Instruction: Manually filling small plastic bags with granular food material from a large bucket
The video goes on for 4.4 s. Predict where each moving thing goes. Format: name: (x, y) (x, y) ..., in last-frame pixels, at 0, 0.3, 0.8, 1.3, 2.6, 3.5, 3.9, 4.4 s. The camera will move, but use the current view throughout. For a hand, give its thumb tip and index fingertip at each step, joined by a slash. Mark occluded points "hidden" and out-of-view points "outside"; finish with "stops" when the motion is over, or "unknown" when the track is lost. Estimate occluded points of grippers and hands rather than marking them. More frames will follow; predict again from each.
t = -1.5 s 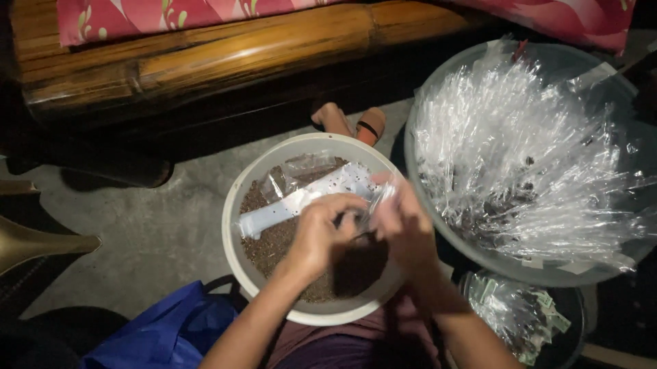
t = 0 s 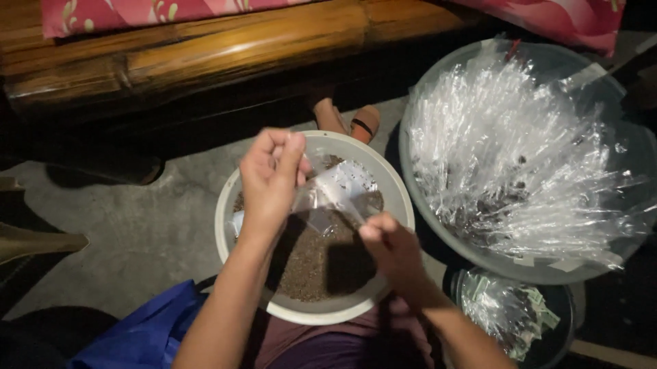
small clear plastic bag: (344, 203) (423, 187) (494, 177) hidden hidden hidden hidden hidden
small clear plastic bag: hidden hidden (367, 198) (336, 205) (351, 208) (323, 217) (344, 248) (344, 244)
small blue plastic spoon: hidden hidden hidden hidden hidden (346, 204) (386, 198) (366, 222)
left hand: (293, 134)/(295, 140) (346, 146)/(351, 146) (365, 207)/(370, 200) (324, 219)/(318, 212) (347, 208)/(351, 200) (328, 233)/(295, 222) (372, 254)/(352, 248) (374, 253)/(357, 238)
right hand: (366, 229)/(364, 238) (453, 201)/(454, 202) (503, 183)/(487, 198) (334, 223)/(335, 227) (343, 217)/(332, 202) (344, 218)/(335, 225) (395, 169)/(382, 187) (371, 209)/(361, 215)

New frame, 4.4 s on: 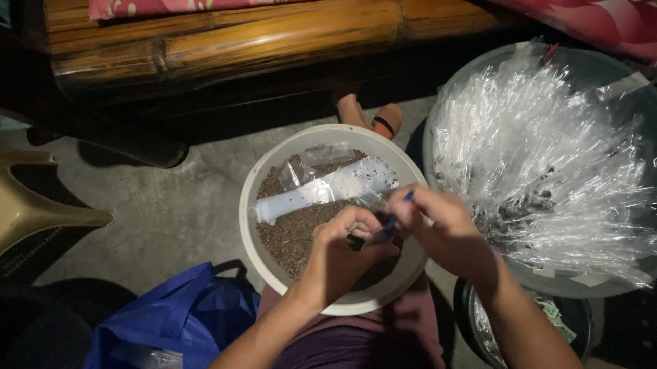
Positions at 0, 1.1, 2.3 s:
small clear plastic bag: (372, 236) (361, 206) (377, 221)
left hand: (401, 247)/(384, 231) (341, 193)/(349, 195) (377, 241)/(374, 228)
right hand: (402, 203)/(391, 208) (409, 216)/(398, 219) (378, 230)/(379, 218)

